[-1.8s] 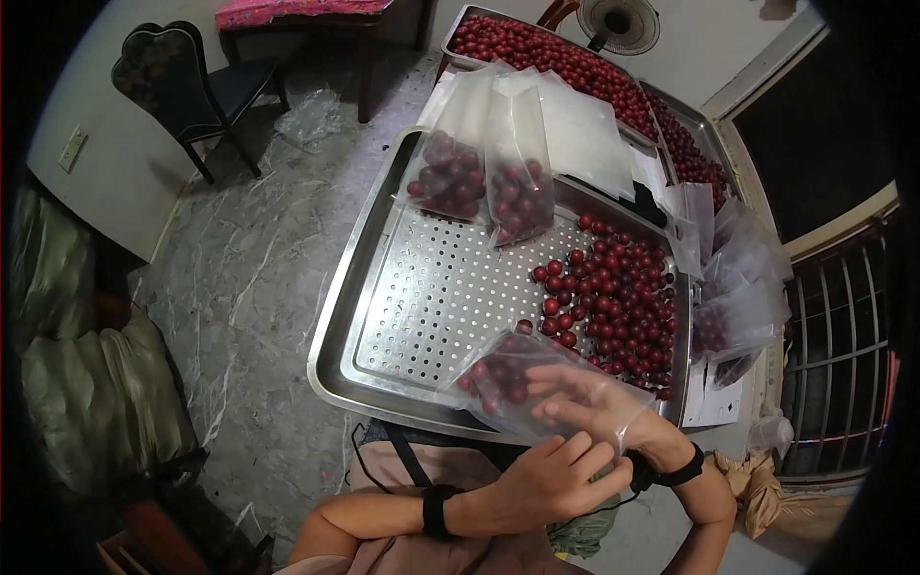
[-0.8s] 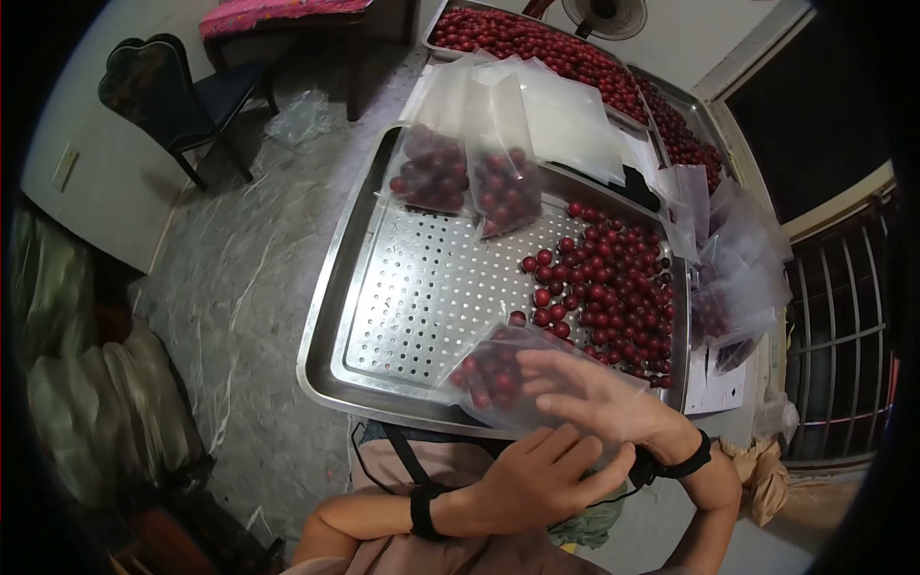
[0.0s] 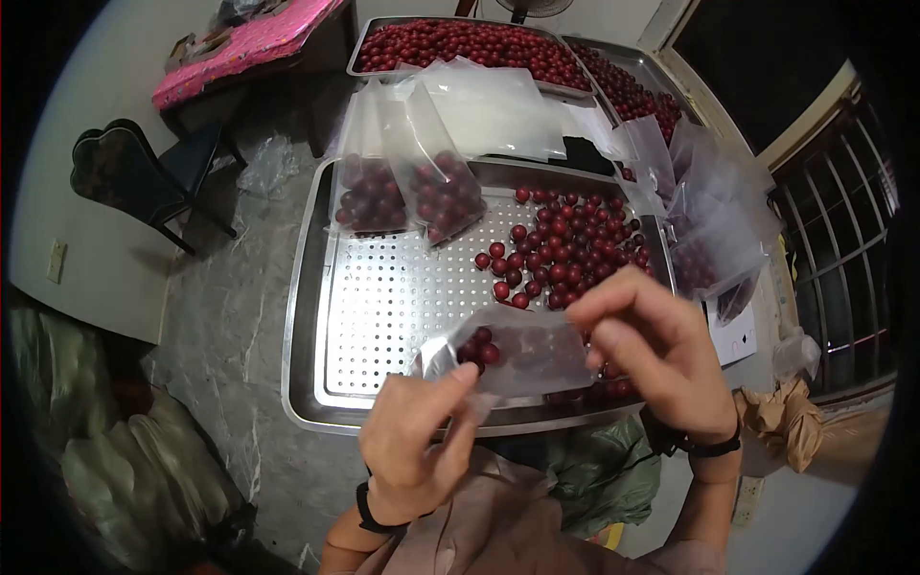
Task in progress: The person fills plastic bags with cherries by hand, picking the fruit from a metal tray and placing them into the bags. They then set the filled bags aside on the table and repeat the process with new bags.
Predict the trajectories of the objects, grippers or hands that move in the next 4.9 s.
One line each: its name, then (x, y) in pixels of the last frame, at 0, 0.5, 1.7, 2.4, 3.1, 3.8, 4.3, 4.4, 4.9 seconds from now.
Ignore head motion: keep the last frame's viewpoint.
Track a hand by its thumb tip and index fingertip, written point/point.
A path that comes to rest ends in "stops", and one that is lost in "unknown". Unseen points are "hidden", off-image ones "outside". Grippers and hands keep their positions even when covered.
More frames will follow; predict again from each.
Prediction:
clear plastic bag with cherries: (510, 356) (453, 330) (479, 347) (482, 370) (499, 381) (494, 384) (497, 383) (497, 381) (518, 381)
left hand: (477, 404)/(468, 372) (439, 358)/(381, 305) (423, 396)/(434, 383) (461, 428)/(477, 424) (542, 467)/(576, 459) (537, 470)/(565, 460) (540, 470)/(567, 461) (537, 468)/(567, 458) (531, 463)/(560, 454)
right hand: (602, 332)/(571, 317) (500, 311)/(493, 300) (520, 335)/(526, 311) (553, 414)/(520, 369) (520, 393)/(507, 373) (504, 390)/(499, 344) (504, 398)/(492, 346) (513, 402)/(494, 348) (514, 408)/(504, 397)

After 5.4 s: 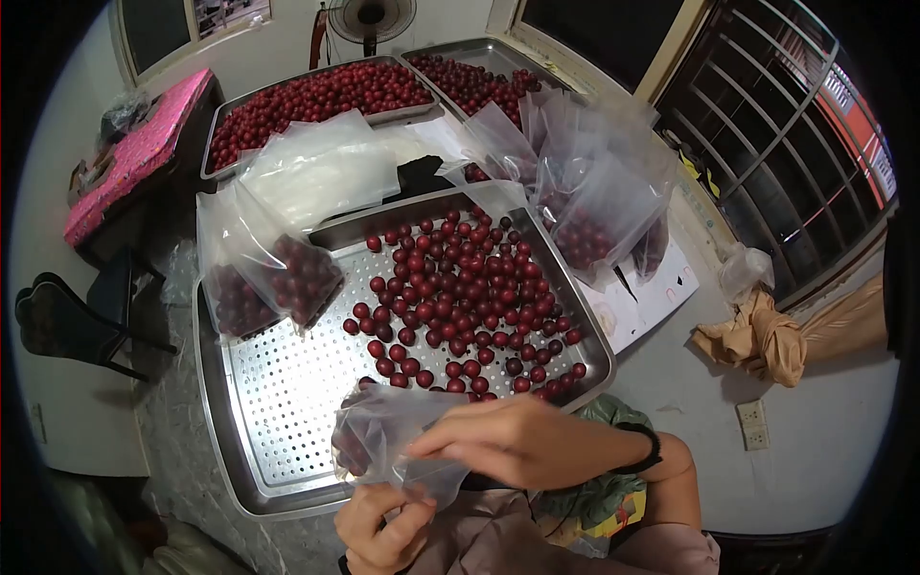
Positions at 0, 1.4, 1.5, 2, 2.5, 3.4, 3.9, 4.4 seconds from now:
clear plastic bag with cherries: (397, 438) (402, 442) (402, 442) (397, 440) (373, 447) (367, 444) (364, 444) (392, 443)
red cherry: hidden (536, 343) (536, 342) (523, 422) (432, 468) hidden hidden hidden
left hand: (417, 497)/(424, 504) (415, 497)/(423, 502) (418, 497)/(426, 502) (426, 508)/(442, 495) (440, 511)/(454, 503) (437, 518)/(449, 514) (423, 518)/(433, 510) (408, 495)/(409, 497)
right hand: (458, 460)/(431, 454) (545, 356)/(540, 336) (545, 354)/(543, 333) (534, 443)/(503, 412) (456, 482)/(419, 457) (382, 458)/(380, 401) (374, 468)/(371, 407) (538, 382)/(504, 379)

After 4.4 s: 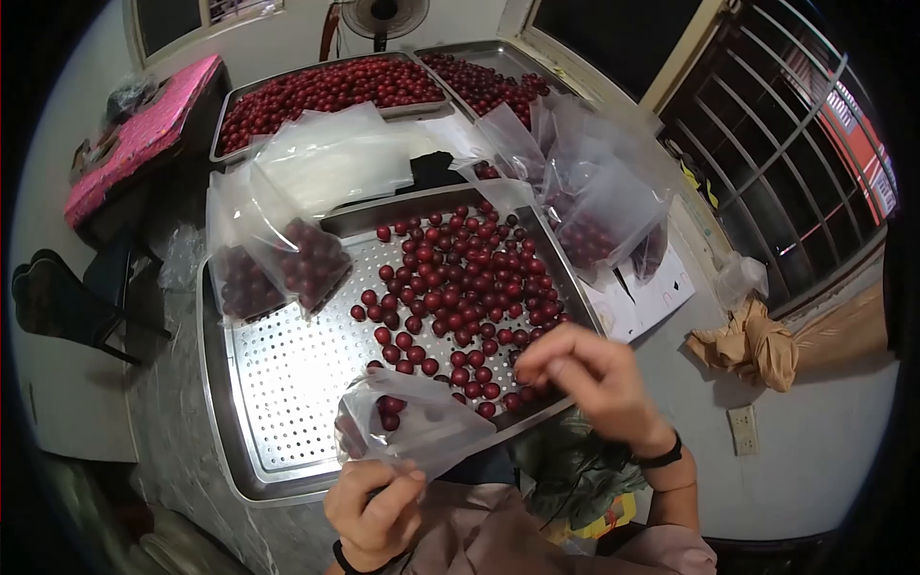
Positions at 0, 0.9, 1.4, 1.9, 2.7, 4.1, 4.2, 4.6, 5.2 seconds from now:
left hand: (418, 477)/(423, 476) (396, 470)/(405, 475) (407, 468)/(418, 468) (408, 470)/(417, 472) (406, 477)/(415, 479) (438, 503)/(456, 485) (436, 500)/(456, 483) (420, 485)/(439, 477) (411, 477)/(425, 469)
right hand: (550, 365)/(519, 360) (572, 334)/(572, 315) (570, 362)/(579, 345) (562, 307)/(555, 292) (534, 298)/(531, 280) (424, 455)/(392, 435) (417, 449)/(399, 443) (529, 354)/(507, 343) (536, 316)/(537, 298)

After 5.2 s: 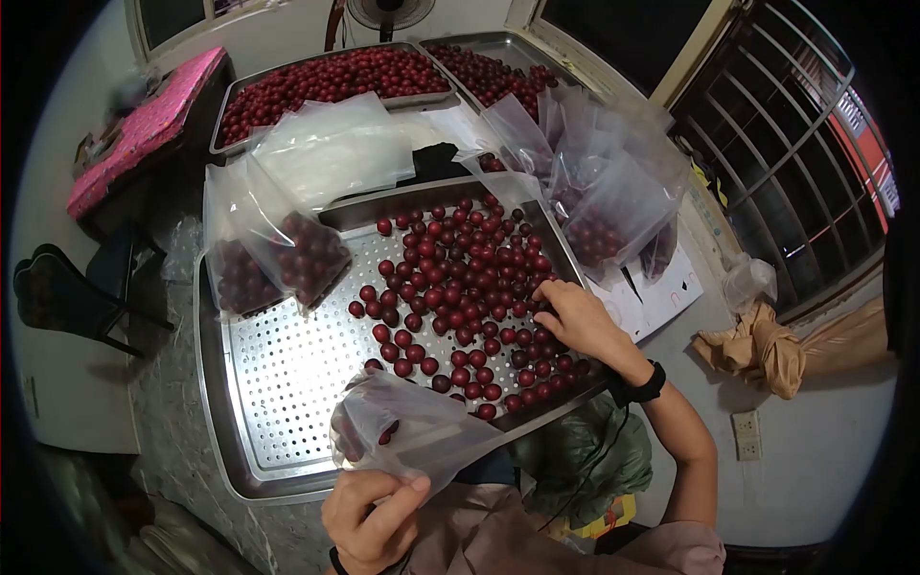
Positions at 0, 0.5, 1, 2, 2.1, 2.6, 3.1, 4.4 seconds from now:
clear plastic bag with cherries: (405, 431) (409, 429) (409, 427) (416, 425) (416, 425) (404, 423) (378, 431) (368, 435)
dark red cherry: hidden hidden hidden hidden hidden (555, 307) (493, 448) hidden
left hand: (405, 484)/(418, 480) (406, 485)/(417, 482) (402, 484)/(417, 479) (404, 483)/(425, 473) (404, 483)/(424, 473) (407, 481)/(420, 480) (422, 504)/(429, 490) (419, 515)/(416, 504)
right hand: (541, 315)/(542, 297) (535, 318)/(531, 299) (546, 317)/(544, 300) (570, 313)/(575, 297) (570, 314)/(574, 297) (559, 315)/(553, 300) (507, 456)/(470, 436) (388, 437)/(376, 411)

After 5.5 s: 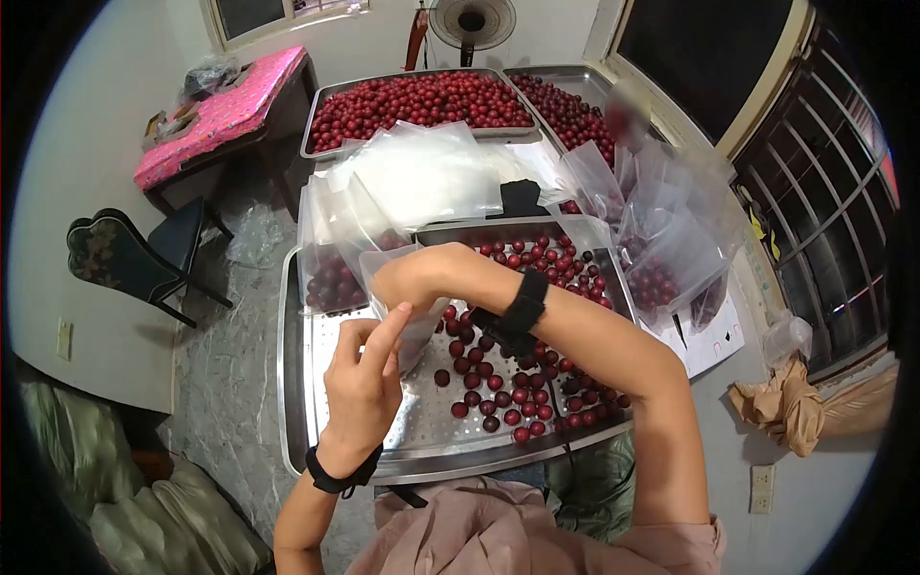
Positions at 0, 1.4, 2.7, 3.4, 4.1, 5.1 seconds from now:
clear plastic bag with cherries: (405, 313) (406, 299) (404, 292) (392, 308) (391, 336) (390, 324)
red cherry: hidden hidden (540, 350) (397, 288) hidden hidden
left hand: (391, 341)/(398, 305) (389, 335)/(380, 315) (389, 336)/(385, 311) (387, 339)/(381, 316) (389, 344)/(386, 331) (381, 342)/(373, 330)
right hand: (403, 319)/(407, 309) (540, 348)/(539, 325) (543, 357)/(546, 339) (411, 287)/(403, 269) (408, 320)/(398, 317) (400, 330)/(406, 322)

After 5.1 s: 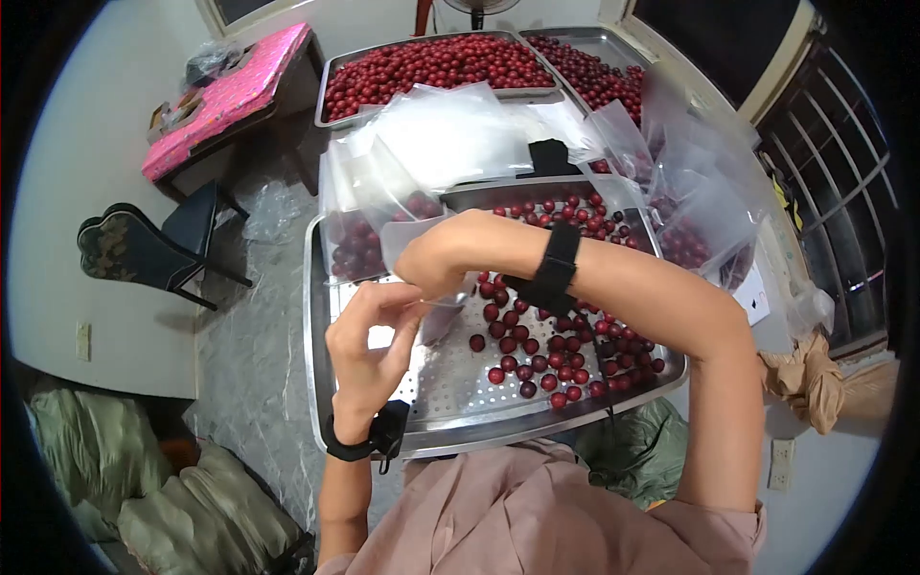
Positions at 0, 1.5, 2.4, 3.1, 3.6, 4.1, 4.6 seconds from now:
clear plastic bag with cherries: (428, 287) (446, 273) stops
right hand: (435, 294)/(441, 287) (606, 283)/(607, 262) (647, 273)/(642, 265) (606, 307)/(606, 288) (618, 309)/(622, 297) (604, 294)/(598, 282) (608, 296)/(599, 284)

